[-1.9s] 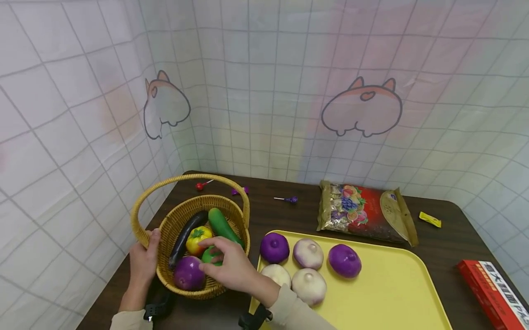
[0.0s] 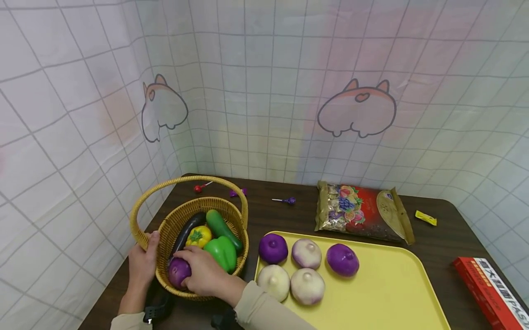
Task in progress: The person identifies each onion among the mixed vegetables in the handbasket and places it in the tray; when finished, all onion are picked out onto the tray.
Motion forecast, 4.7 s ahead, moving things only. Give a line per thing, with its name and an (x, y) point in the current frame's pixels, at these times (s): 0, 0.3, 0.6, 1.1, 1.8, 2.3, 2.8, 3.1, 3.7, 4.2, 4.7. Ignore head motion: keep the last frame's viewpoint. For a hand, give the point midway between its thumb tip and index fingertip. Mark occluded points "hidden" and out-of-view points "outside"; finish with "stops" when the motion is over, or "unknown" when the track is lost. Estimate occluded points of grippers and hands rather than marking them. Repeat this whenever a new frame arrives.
large purple onion: (181, 272) (180, 268) (180, 264) (194, 260) (279, 259) (329, 272) (358, 285) (361, 294) (355, 297) stops
right hand: (182, 264) (179, 260) (177, 258) (194, 252) (275, 252) (326, 263) (355, 274) (358, 282) (354, 288) (356, 285) (377, 267)

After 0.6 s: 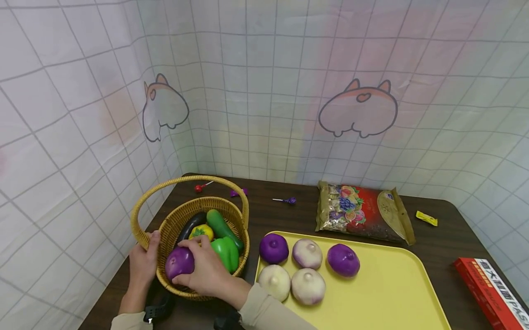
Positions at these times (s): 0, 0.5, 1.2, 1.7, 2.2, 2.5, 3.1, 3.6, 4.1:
large purple onion: (181, 264) (195, 260) (280, 259) (329, 272) (358, 286) (361, 295) (356, 297) stops
right hand: (178, 258) (195, 252) (276, 252) (327, 263) (356, 274) (359, 283) (354, 288) (357, 286) (377, 267)

